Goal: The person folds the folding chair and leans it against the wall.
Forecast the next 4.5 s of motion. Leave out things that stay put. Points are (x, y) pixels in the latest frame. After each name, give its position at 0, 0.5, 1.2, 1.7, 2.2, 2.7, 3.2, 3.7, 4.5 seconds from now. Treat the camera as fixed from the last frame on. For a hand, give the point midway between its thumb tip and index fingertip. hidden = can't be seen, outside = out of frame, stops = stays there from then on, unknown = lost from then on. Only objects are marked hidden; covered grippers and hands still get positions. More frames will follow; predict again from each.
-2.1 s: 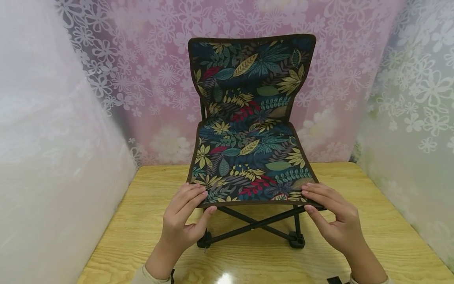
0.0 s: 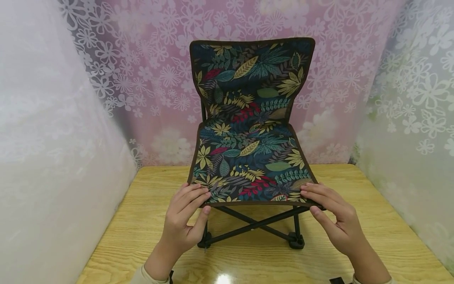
left hand: (215, 201) (215, 201) (215, 201) (216, 201) (216, 200) (218, 199) (219, 199) (221, 198) (224, 193)

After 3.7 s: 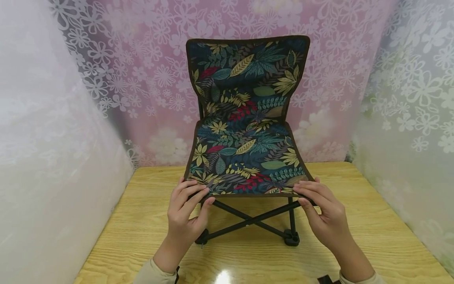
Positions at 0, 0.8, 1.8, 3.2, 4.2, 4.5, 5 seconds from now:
left hand: (217, 195) (220, 190) (217, 191) (205, 194) stops
right hand: (301, 194) (298, 190) (293, 188) (304, 197) stops

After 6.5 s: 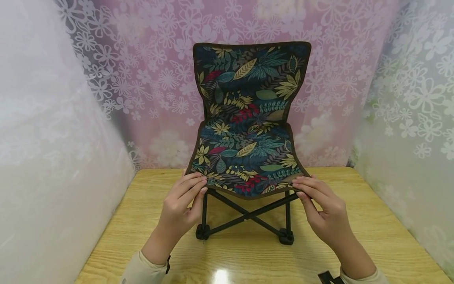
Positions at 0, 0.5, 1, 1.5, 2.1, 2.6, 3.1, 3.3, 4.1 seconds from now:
leaf-patterned folding chair: (249, 145) (249, 145) (249, 144) (248, 144) (248, 144) (247, 143) (247, 141) (247, 141) (247, 135)
left hand: (212, 184) (213, 182) (214, 180) (215, 179) (215, 178) (216, 176) (217, 174) (217, 173) (222, 166)
right hand: (299, 189) (298, 186) (297, 184) (296, 183) (296, 182) (295, 179) (294, 177) (294, 176) (292, 167)

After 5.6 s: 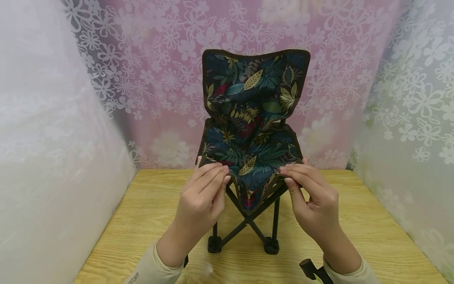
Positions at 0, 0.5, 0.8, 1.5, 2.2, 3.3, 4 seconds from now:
left hand: (234, 174) (237, 172) (238, 170) (241, 168) (247, 166) (233, 172) (224, 176)
right hand: (287, 176) (284, 174) (282, 172) (279, 170) (276, 168) (278, 177) (287, 182)

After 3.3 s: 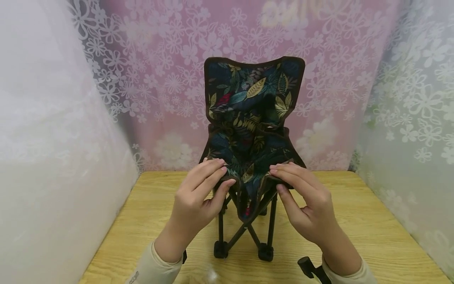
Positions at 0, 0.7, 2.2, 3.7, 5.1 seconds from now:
left hand: (236, 174) (226, 178) (240, 169) (254, 167) (254, 166)
right hand: (279, 179) (288, 184) (272, 173) (264, 169) (266, 167)

